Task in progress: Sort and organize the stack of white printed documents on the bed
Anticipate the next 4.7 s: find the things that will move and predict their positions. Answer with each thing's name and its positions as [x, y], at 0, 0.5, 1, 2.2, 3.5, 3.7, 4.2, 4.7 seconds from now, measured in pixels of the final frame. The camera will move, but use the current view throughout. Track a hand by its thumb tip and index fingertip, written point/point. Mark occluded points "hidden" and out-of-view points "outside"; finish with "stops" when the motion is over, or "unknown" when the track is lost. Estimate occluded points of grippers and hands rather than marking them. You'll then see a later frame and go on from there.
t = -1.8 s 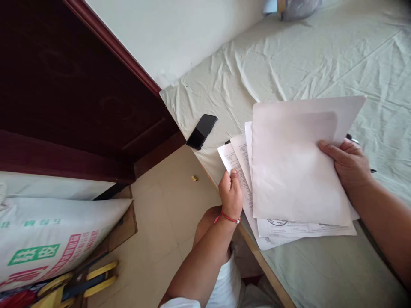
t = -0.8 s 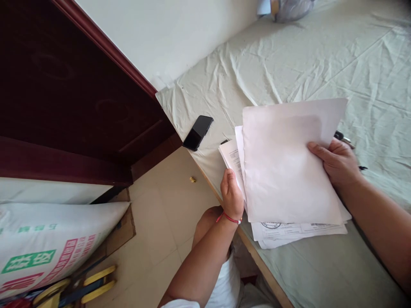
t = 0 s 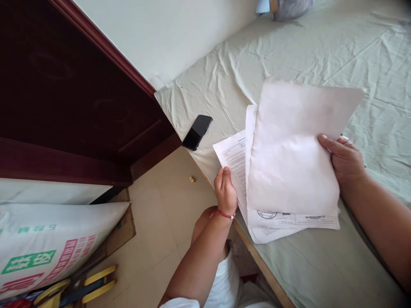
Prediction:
stack of white printed documents: [289, 161] [283, 169] [282, 176] [279, 176] [275, 170] [279, 172] [263, 162] [304, 192]
left hand: [228, 166]/[236, 167] [231, 165]/[236, 168] [230, 167]/[243, 170] [231, 166]/[233, 183] [228, 182]/[235, 175] [219, 196]/[231, 187] [253, 212]/[242, 189] [268, 233]/[259, 198]
right hand: [317, 138]/[315, 134] [304, 146]/[302, 142] [304, 146]/[303, 147] [305, 144]/[304, 145] [306, 173]/[284, 149] [314, 183]/[291, 158] [307, 183]/[294, 170] [337, 201]/[319, 190]

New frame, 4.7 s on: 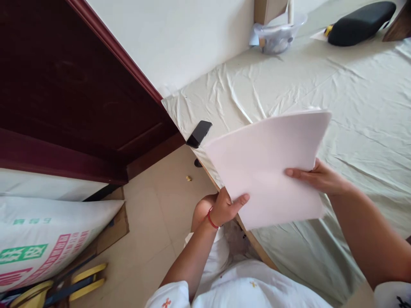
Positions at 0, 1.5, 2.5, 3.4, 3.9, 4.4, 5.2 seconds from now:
stack of white printed documents: [270, 169] [277, 203] [273, 187] [274, 178] [275, 194] stops
left hand: [248, 193]/[244, 177] [230, 171]/[231, 174] [230, 164]/[230, 168] [222, 163]/[235, 157] [206, 184]/[212, 181] [182, 270]/[180, 254] [167, 231]/[159, 224]
right hand: [285, 172]/[280, 170] [281, 182]/[290, 191] unknown

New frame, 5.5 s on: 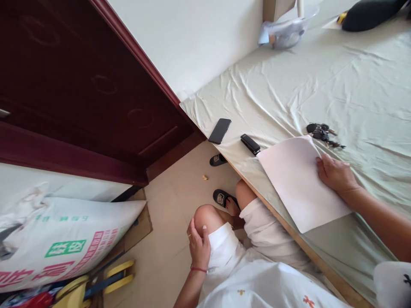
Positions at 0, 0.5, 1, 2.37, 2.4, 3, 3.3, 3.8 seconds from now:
stack of white printed documents: [302, 181] [302, 179] [303, 178] [302, 175] [302, 174] [303, 173] [304, 169] [286, 168]
left hand: [203, 225]/[193, 218] [203, 227]/[196, 219] [204, 225]/[196, 218] [199, 238]/[193, 232] [202, 237]/[198, 231] [203, 231]/[206, 227] [232, 198]/[242, 194] [269, 167]/[266, 165]
right hand: [317, 161]/[319, 164] [318, 160]/[319, 162] [319, 159]/[319, 162] [320, 158]/[321, 161] [320, 158]/[321, 161] [320, 156]/[321, 161] [325, 152]/[328, 161] [305, 153]/[301, 153]

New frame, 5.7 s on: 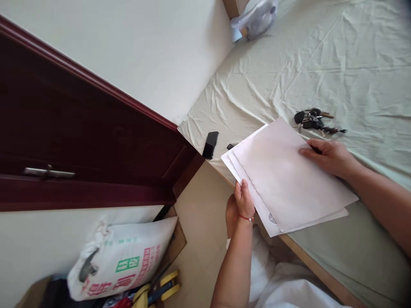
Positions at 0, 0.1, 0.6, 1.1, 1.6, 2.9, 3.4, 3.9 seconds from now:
stack of white printed documents: [284, 176] [286, 181] [306, 150] [302, 151] [295, 168] [300, 180] [299, 167] [292, 172]
left hand: [243, 180]/[246, 178] [242, 181]/[245, 179] [245, 179]/[244, 172] [253, 178]/[250, 172] [250, 180]/[245, 172] [242, 181]/[243, 172] [248, 179]/[247, 173] [251, 180]/[249, 174]
right hand: [299, 152]/[306, 155] [300, 152]/[308, 156] [323, 132]/[322, 130] [321, 133]/[322, 130] [303, 149]/[307, 144] [335, 130]/[323, 132] [314, 138]/[312, 138] [305, 148]/[305, 146]

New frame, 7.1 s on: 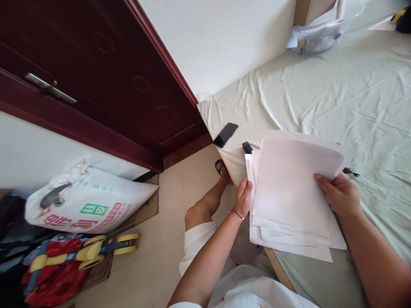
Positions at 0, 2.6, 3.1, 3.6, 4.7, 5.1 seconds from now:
stack of white printed documents: [295, 190] [290, 188] [296, 185] [292, 193] [304, 184] [304, 190]

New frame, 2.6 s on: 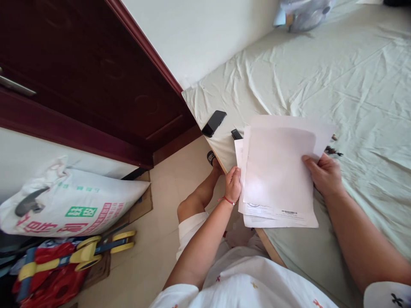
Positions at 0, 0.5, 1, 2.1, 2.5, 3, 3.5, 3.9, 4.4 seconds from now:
stack of white printed documents: [279, 172] [284, 169] [281, 176] [292, 167] [292, 172] [278, 178] stops

